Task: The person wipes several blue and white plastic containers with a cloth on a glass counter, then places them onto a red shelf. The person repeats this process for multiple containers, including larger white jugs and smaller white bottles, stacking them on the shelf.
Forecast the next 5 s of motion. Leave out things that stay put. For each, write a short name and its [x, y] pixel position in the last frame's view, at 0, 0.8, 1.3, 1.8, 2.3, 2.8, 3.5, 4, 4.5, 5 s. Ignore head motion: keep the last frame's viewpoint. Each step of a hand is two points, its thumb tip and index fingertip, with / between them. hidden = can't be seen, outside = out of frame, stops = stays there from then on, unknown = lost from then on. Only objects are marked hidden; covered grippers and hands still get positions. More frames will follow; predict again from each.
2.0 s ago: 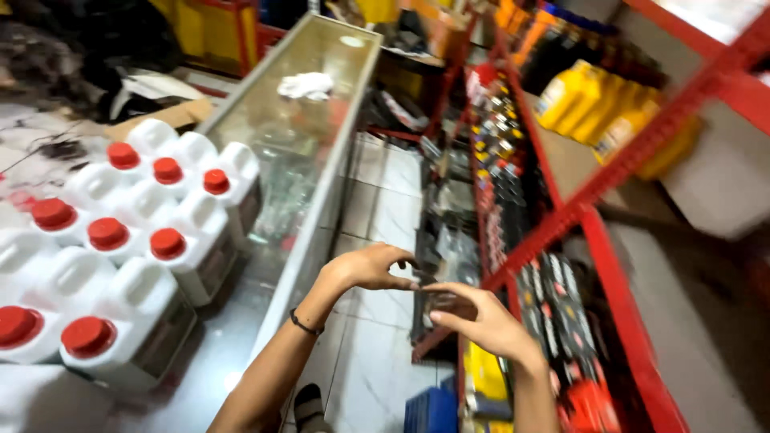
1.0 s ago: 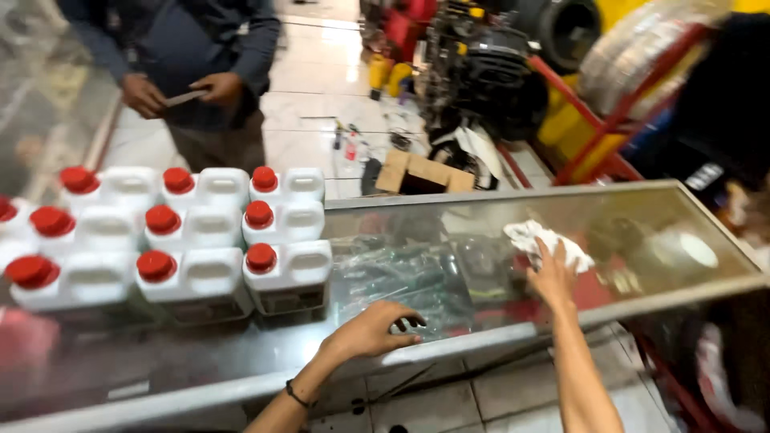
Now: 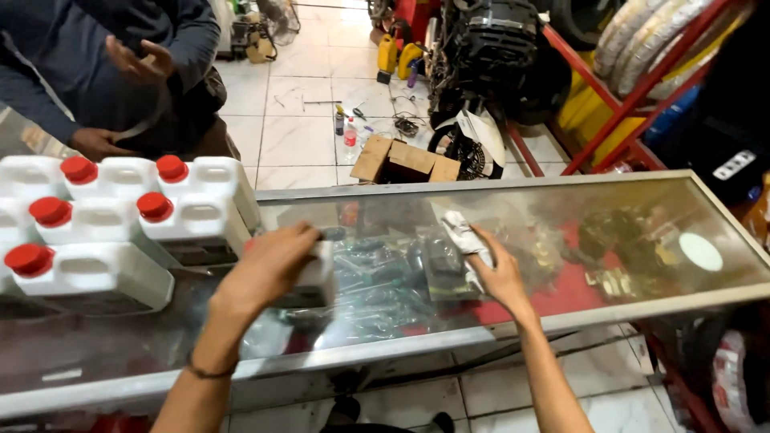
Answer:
white cloth: [467, 243] [720, 256] [706, 216] [768, 185] outside outside outside outside outside outside
white Federal coolant jug with red cap: [296, 277] [631, 266] [623, 243] [671, 229] [689, 228] [699, 251] [747, 227] [726, 226] [739, 201] [720, 212]
left hand: [310, 259]/[312, 244] [687, 241]/[698, 224] [722, 187]/[728, 134] [640, 212]/[653, 214] [663, 214]/[674, 216] [678, 228]/[688, 233] outside/[727, 191] [757, 221]/[717, 192] outside/[715, 184] [734, 196]/[698, 185]
right hand: [471, 256]/[475, 226] [637, 282]/[655, 241] [665, 252]/[647, 239] [690, 211]/[711, 179] [711, 208]/[712, 184] [755, 196]/[722, 190] [763, 219]/[715, 222] [762, 244]/[716, 245] outside [739, 212]/[746, 191]

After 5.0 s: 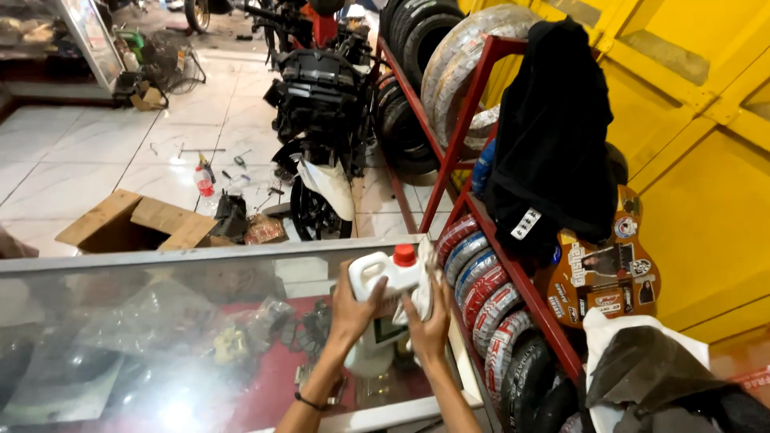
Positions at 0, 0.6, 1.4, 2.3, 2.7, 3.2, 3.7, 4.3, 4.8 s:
white cloth: [422, 292] [435, 272] [432, 251] [392, 321] [408, 312] hidden hidden hidden hidden
white Federal coolant jug with red cap: [389, 297] [395, 295] [403, 289] [400, 264] [394, 257] hidden hidden hidden hidden
left hand: [386, 279]/[363, 261] [383, 273]/[377, 256] [405, 313]/[382, 273] [394, 282]/[381, 238] [406, 323]/[418, 287] outside outside unknown
right hand: [402, 298]/[429, 269] [428, 268]/[438, 250] [416, 277]/[429, 245] [410, 294]/[420, 281] [398, 361]/[415, 332] outside unknown

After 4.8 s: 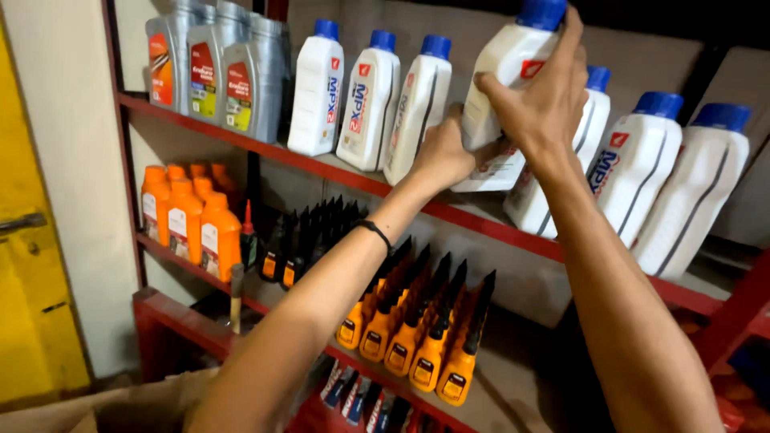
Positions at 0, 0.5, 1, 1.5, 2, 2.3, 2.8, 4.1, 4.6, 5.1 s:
white MPX2 oil bottle with blue cap: [505, 102] [397, 98] [325, 123] [353, 253] hidden hidden hidden hidden hidden hidden
white MPX2 oil bottle with blue cap: [416, 111] [416, 111] [439, 110] [437, 200] outside hidden hidden hidden hidden hidden
left hand: [509, 148]/[470, 108] [413, 109]/[383, 95] [332, 130]/[312, 124] [365, 250]/[261, 186] unknown
right hand: [486, 79]/[572, 4] [443, 59]/[469, 47] [432, 115]/[467, 93] [448, 164]/[434, 123] unknown

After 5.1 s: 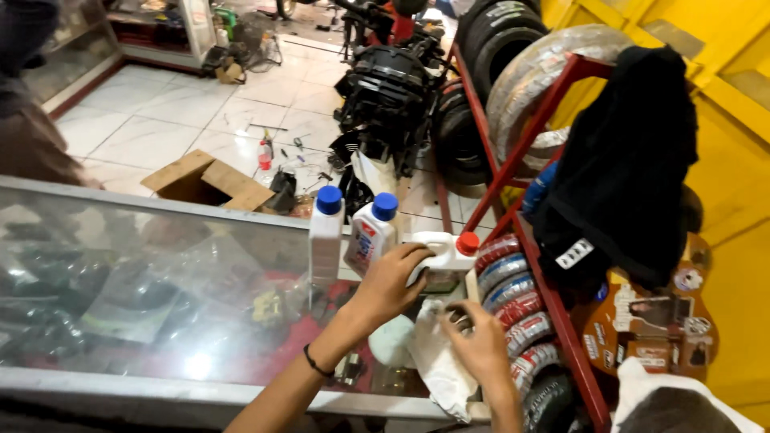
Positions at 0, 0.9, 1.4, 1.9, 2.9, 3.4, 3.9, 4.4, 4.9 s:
white MPX2 oil bottle with blue cap: [326, 235] [326, 235] [314, 225] [311, 190] stops
white MPX2 oil bottle with blue cap: [372, 236] [372, 236] [373, 240] [369, 193] stops
left hand: [426, 276]/[430, 254] [358, 224]/[323, 185] [324, 230]/[338, 185] [365, 192]/[364, 154] unknown
right hand: [440, 319]/[451, 308] [412, 270]/[428, 245] [389, 246]/[390, 200] [411, 245]/[422, 203] unknown

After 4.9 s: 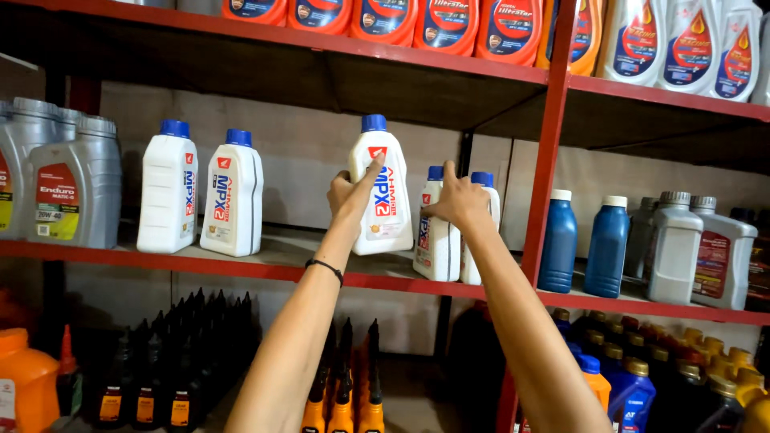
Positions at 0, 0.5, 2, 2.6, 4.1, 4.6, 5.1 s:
white MPX2 oil bottle with blue cap: [380, 188] [382, 168] hidden hidden hidden hidden hidden
white MPX2 oil bottle with blue cap: [438, 229] [466, 174] hidden hidden hidden hidden hidden
left hand: [383, 159]/[368, 178] [374, 134]/[381, 146] unknown
right hand: [424, 215]/[450, 164] [472, 161]/[522, 94] unknown

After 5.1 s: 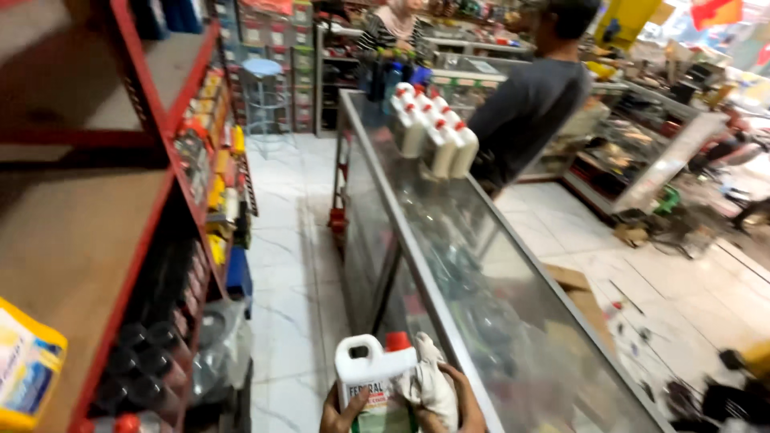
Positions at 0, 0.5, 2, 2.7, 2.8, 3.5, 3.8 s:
white cloth: [430, 382] [382, 223] hidden hidden hidden hidden hidden
white Federal coolant jug with red cap: [377, 391] [344, 259] [160, 27] [104, 24] [98, 25] [80, 44] [70, 42]
left hand: [362, 391]/[355, 369] [331, 244]/[323, 238] [166, 37]/[138, 28] [97, 27]/[60, 13] [87, 29]/[53, 14] [36, 52]/[9, 40] [32, 54]/[8, 48]
right hand: [423, 407]/[438, 361] [380, 228]/[390, 208] [176, 32]/[150, 5] [114, 15]/outside [97, 8]/outside [84, 2]/outside [75, 9]/outside

